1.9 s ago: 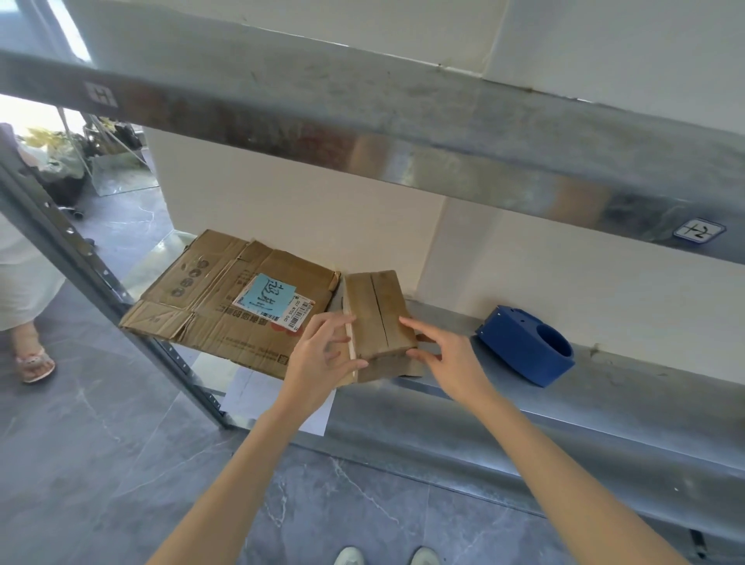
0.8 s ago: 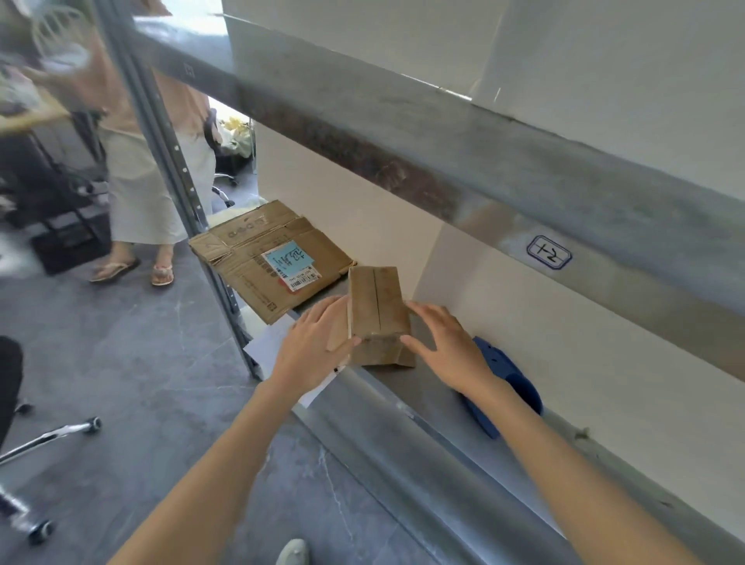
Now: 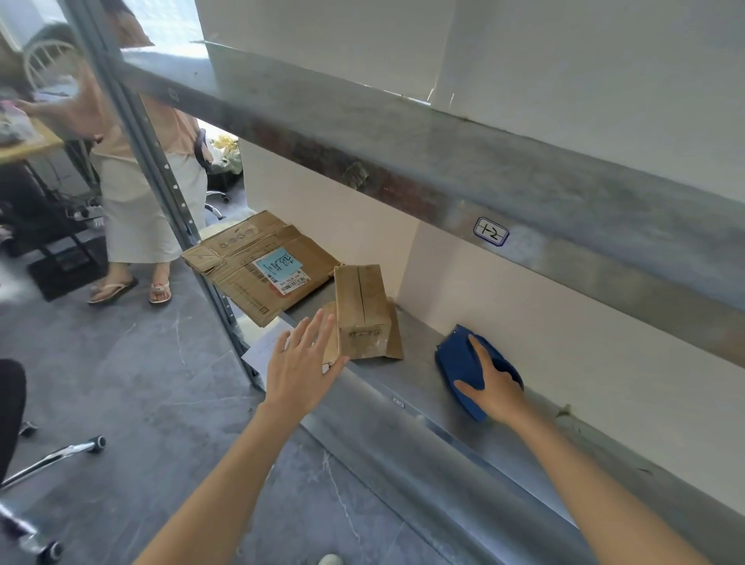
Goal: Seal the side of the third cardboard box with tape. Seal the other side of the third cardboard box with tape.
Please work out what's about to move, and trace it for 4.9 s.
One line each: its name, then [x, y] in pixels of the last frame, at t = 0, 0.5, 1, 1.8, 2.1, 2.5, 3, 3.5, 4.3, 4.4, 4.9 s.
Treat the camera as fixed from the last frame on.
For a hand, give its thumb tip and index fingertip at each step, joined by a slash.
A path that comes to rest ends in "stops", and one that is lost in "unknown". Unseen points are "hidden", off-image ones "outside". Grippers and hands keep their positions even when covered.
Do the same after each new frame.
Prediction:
blue tape dispenser: [475, 370] [469, 369] [468, 350] [399, 335] [387, 340] [412, 348] [415, 344] [412, 339] stops
left hand: [345, 353]/[328, 313] [328, 351]/[312, 312] [325, 335]/[317, 302] [346, 324]/[371, 315] [334, 327]/[356, 322] [322, 332]/[332, 315] [328, 331]/[344, 314] [335, 330]/[347, 321] [340, 322]/[342, 318] [343, 325]/[346, 314] [341, 314]/[344, 313]
right hand: [456, 381]/[473, 335] [459, 379]/[478, 330] [455, 355]/[467, 310] [400, 362]/[381, 312] [386, 363]/[371, 311] [412, 361]/[401, 307] [415, 361]/[403, 310] [411, 358]/[397, 309] stops

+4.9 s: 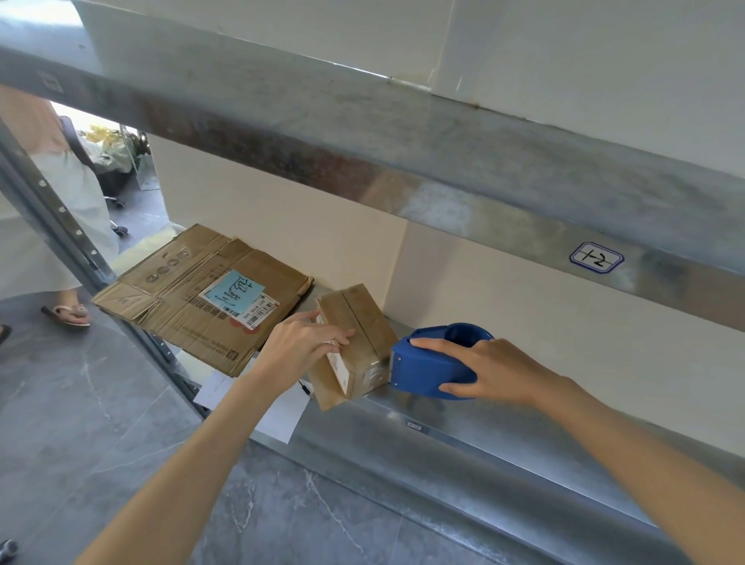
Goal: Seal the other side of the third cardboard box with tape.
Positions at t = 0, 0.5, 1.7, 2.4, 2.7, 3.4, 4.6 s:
small cardboard box with white label: [356, 341] [357, 344] [373, 352] [374, 348] stops
blue tape dispenser: [440, 361] [442, 361] [444, 374] [461, 379] [448, 374] [454, 364] [481, 361]
left hand: [340, 348]/[341, 344] [349, 363]/[345, 340] [350, 383]/[352, 343] [351, 383]/[352, 343] [350, 383]/[352, 344] [353, 381]/[352, 339] [359, 371]/[352, 337]
right hand: [439, 380]/[420, 330] [439, 379]/[420, 330] [435, 384]/[412, 340] [442, 378]/[423, 331] [421, 375]/[406, 330] [434, 361]/[442, 324] [371, 364]/[372, 324]

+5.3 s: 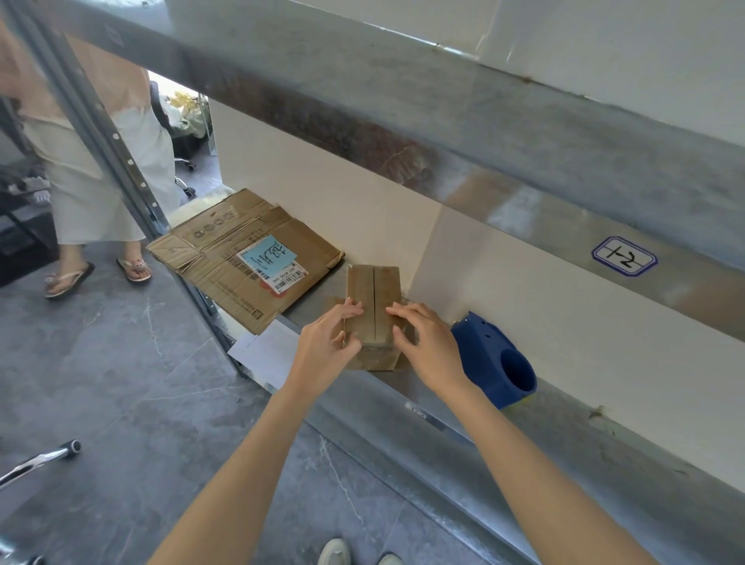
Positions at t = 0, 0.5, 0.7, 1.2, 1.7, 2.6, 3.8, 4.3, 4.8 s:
left hand: [352, 335]/[365, 309] [342, 335]/[363, 310] [337, 340]/[361, 312] [350, 334]/[359, 316] [356, 330]/[361, 312] [364, 317]/[369, 307] [336, 315]/[346, 267] [342, 325]/[339, 298] [348, 327]/[340, 297]
right hand: [396, 326]/[387, 308] [405, 326]/[391, 307] [414, 336]/[391, 310] [401, 325]/[391, 313] [389, 329]/[390, 310] [382, 315]/[384, 299] [402, 335]/[394, 294] [388, 335]/[419, 287] [391, 346]/[419, 290]

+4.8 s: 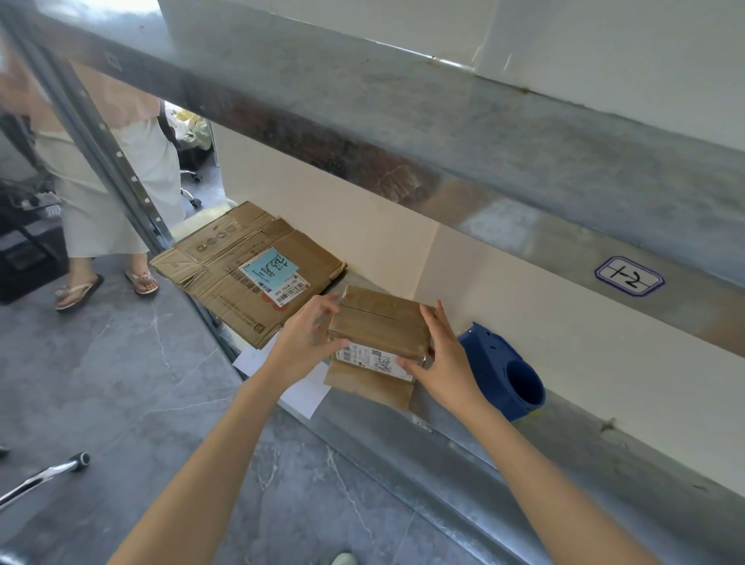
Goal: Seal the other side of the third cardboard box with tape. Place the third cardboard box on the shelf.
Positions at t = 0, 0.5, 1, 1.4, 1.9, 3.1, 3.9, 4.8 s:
small cardboard box with white label: [377, 341] [389, 350] [402, 359] [406, 360] [413, 350] [437, 326] [624, 415] outside
left hand: [349, 341]/[341, 311] [357, 345]/[344, 279] [355, 349]/[347, 279] [343, 351]/[337, 282] [325, 354]/[327, 321] [318, 385]/[339, 277] [611, 518]/[635, 384] outside
right hand: [394, 360]/[422, 302] [368, 354]/[429, 303] [371, 359]/[425, 310] [372, 366]/[425, 329] [387, 369]/[409, 360] [445, 364]/[464, 336] outside outside

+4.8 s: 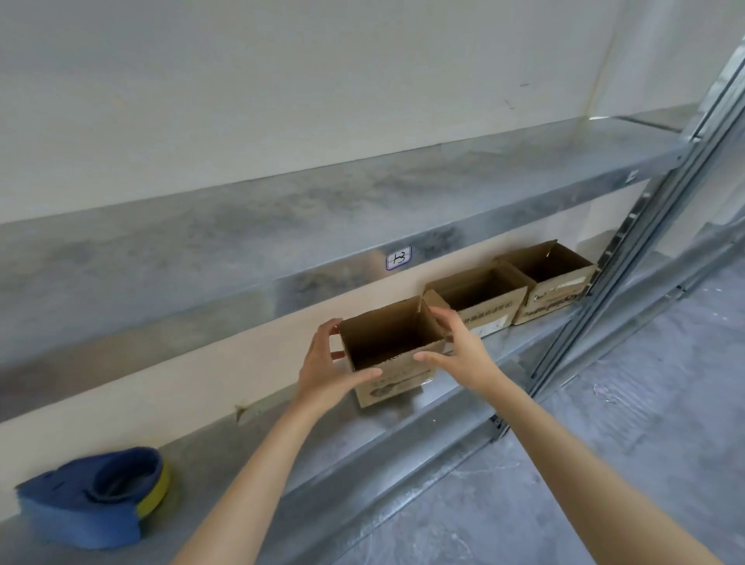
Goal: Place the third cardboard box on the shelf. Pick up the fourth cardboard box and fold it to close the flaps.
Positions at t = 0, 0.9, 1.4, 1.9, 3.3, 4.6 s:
small cardboard box with white label: [391, 352] [397, 332] [391, 334] stops
left hand: [383, 372]/[343, 318] [401, 343]/[352, 307] [244, 409]/[190, 385] outside outside outside
right hand: [414, 356]/[428, 310] [432, 297]/[428, 279] [309, 348]/[294, 322] outside outside outside

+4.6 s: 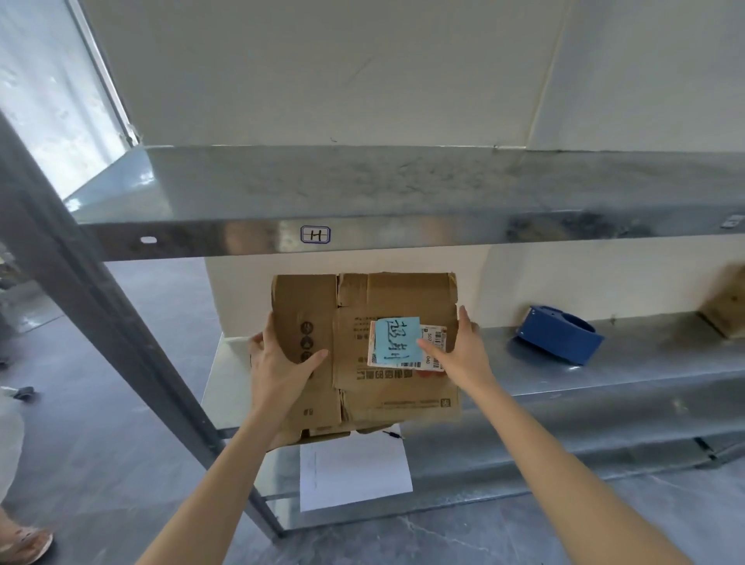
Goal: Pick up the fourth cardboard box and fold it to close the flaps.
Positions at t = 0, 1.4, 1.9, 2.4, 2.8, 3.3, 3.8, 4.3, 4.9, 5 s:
cardboard box with blue sticky note: [364, 350] [509, 323] [504, 324] [494, 331] [484, 331] [492, 330] [482, 342] [491, 339] stops
left hand: [326, 348]/[270, 311] [480, 349]/[456, 306] [471, 320]/[464, 306] [455, 320]/[442, 271] [445, 321]/[445, 296] [453, 325]/[451, 303] [450, 342]/[443, 320] [464, 340]/[464, 317] [490, 334]/[483, 314] [492, 334]/[482, 318]
right hand: [416, 338]/[459, 303] [541, 329]/[552, 282] [545, 304]/[541, 317] [527, 303]/[527, 262] [517, 302]/[507, 281] [526, 302]/[517, 281] [517, 322]/[504, 303] [523, 321]/[511, 306] [506, 325]/[487, 313] [502, 328]/[487, 314]

